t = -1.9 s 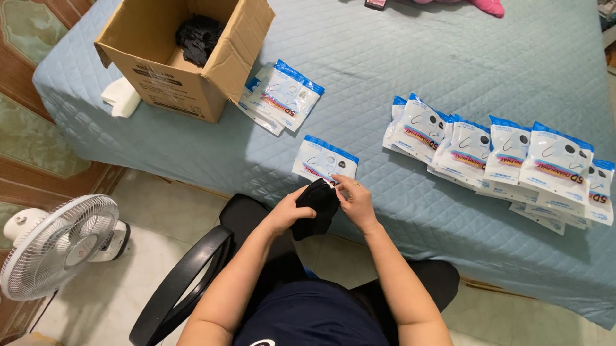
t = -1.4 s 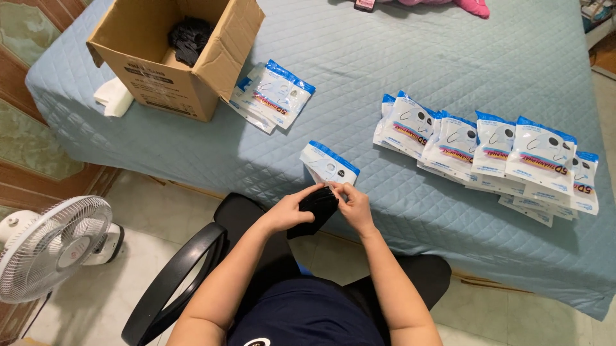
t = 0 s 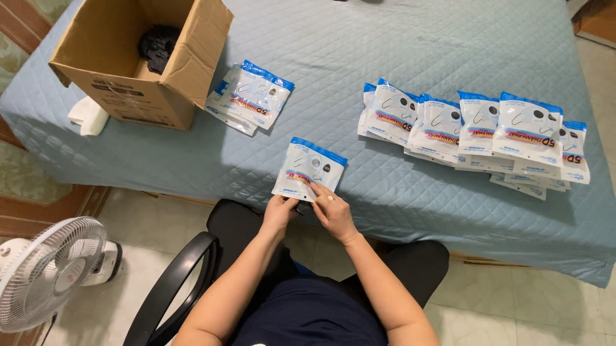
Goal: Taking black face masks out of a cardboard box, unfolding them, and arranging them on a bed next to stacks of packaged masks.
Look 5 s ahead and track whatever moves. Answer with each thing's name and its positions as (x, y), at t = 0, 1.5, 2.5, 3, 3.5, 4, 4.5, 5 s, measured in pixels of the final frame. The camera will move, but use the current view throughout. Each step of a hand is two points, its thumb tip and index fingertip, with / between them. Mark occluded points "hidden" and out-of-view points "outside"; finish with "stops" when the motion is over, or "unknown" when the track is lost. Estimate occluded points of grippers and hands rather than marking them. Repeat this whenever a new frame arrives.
white and blue mask pouch: (310, 171) (330, 166) (389, 107) (402, 108) stops
thick bundle of black masks: (159, 47) (159, 47) (159, 47) (159, 47) (159, 47) (194, 55) (199, 66) (192, 57)
left hand: (300, 196)/(297, 189) (321, 188)/(315, 184) (285, 190)/(287, 187) (222, 134)/(225, 127) (142, 29)/(156, 35) (178, 53)/(187, 43) (212, 64)/(191, 48) (182, 40)/(187, 41)
right hand: (310, 202)/(314, 204) (355, 189)/(356, 188) (385, 132)/(385, 134) (296, 139)/(290, 135) (291, 139)/(286, 138) (288, 138)/(281, 138) stops

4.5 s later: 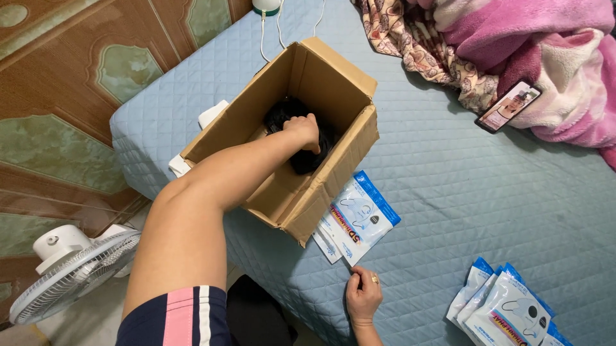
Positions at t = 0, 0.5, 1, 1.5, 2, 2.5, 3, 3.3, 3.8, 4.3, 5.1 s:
thick bundle of black masks: (308, 149) (307, 149) (301, 133) (297, 133) (298, 129) (298, 128) (298, 128) (301, 131) (301, 117) (303, 131) (310, 128)
left hand: (321, 154)/(308, 125) (307, 128)/(310, 127) (316, 154)/(295, 166) (313, 163)/(300, 176) (306, 148)/(281, 140) (296, 124)/(271, 113) (296, 128)/(269, 88) (310, 127)/(281, 101) (303, 107)/(297, 100) (290, 136)/(287, 125) (299, 135)/(304, 122)

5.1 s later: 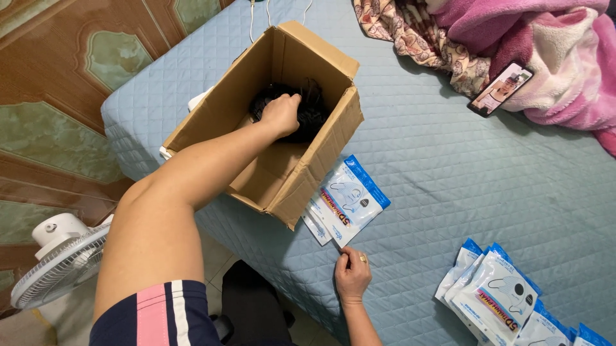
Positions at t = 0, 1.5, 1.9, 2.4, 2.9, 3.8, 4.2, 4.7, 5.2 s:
thick bundle of black masks: (300, 113) (335, 294) (356, 280) (388, 317) (374, 328) (378, 284) (377, 283) (404, 314) (387, 308)
single black mask: hidden hidden hidden hidden (353, 299) (265, 90) (273, 132) stops
left hand: (290, 121)/(295, 108) (345, 306)/(326, 246) (337, 298)/(343, 253) outside (362, 337)/(373, 332) (257, 111)/(256, 104) (364, 257)/(366, 226) (390, 324)/(401, 293) (378, 316)/(391, 277)
right hand: (348, 255)/(342, 251) (358, 293)/(359, 267) (371, 308)/(366, 282) (417, 325)/(385, 301) outside/(366, 313) (383, 309)/(383, 282) (378, 307)/(391, 277) (389, 329)/(448, 307) (379, 315)/(409, 294)

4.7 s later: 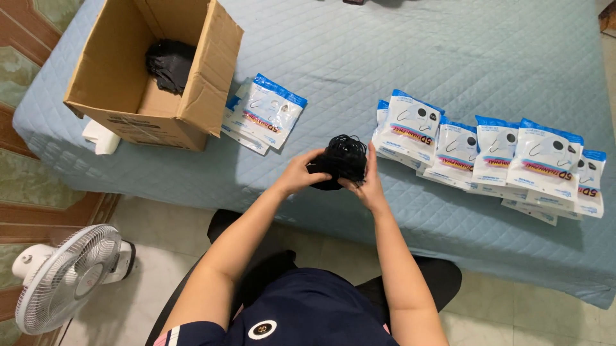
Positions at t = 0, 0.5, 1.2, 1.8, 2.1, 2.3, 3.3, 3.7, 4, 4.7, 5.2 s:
thick bundle of black masks: (340, 163) (334, 174) (344, 152) (360, 187) (358, 183) stops
single black mask: hidden hidden hidden hidden hidden hidden (356, 173) (315, 164) (320, 165) (326, 169) (326, 169)
left hand: (332, 175)/(331, 150) (329, 183)/(324, 147) (340, 174)/(351, 155) (345, 180)/(343, 161) (343, 182)/(337, 168) (338, 178)/(335, 171) (328, 166)/(323, 153) (289, 163)/(285, 153) (301, 165)/(294, 152) (337, 178)/(338, 175) (298, 147)/(296, 145)
right hand: (334, 180)/(368, 142) (332, 184)/(346, 156) (362, 176)/(336, 179) (374, 174)/(349, 172) (367, 178)/(351, 173) (361, 177)/(347, 173) (359, 182)/(350, 175) (362, 184)/(353, 175) (359, 184)/(348, 174) (355, 186)/(348, 177) (362, 181)/(353, 174)

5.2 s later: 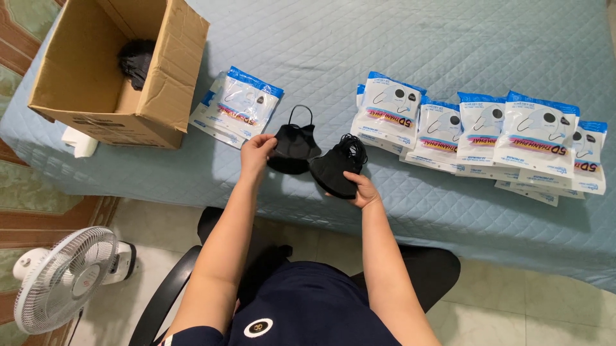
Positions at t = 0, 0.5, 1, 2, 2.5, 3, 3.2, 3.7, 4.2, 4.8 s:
single black mask: (295, 141) (287, 156) (293, 156) (293, 153) (285, 163) (285, 163) (285, 163) hidden hidden hidden
single black mask: hidden hidden hidden hidden hidden (304, 134) (290, 151) (287, 156) stops
left hand: (276, 140)/(275, 138) (271, 157)/(263, 147) (287, 153)/(287, 156) (301, 151)/(301, 144) (318, 171)/(315, 159) (281, 135)/(281, 130) (271, 149)/(270, 145) (267, 155)/(266, 150) (277, 155)/(269, 145) (313, 173)/(309, 159)

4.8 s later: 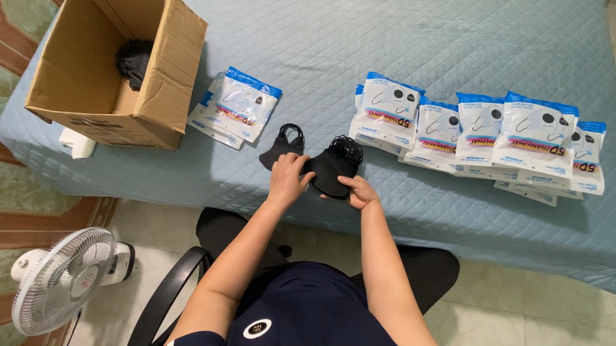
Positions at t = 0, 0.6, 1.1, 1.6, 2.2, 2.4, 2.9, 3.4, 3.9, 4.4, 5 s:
single black mask: hidden (322, 169) (290, 146) (286, 155) (277, 151) (277, 151) (277, 151) (277, 151) hidden hidden hidden
single black mask: hidden hidden hidden hidden hidden hidden hidden (319, 164) (284, 153) (295, 154) (297, 156)
left hand: (312, 173)/(307, 160) (307, 168)/(305, 163) (272, 147)/(271, 145) (270, 154)/(269, 151) (309, 161)/(302, 148) (315, 171)/(309, 156) (309, 168)/(308, 163) (301, 158)/(303, 152) (266, 150)/(266, 144) (285, 149)/(282, 144) (292, 171)/(282, 151)

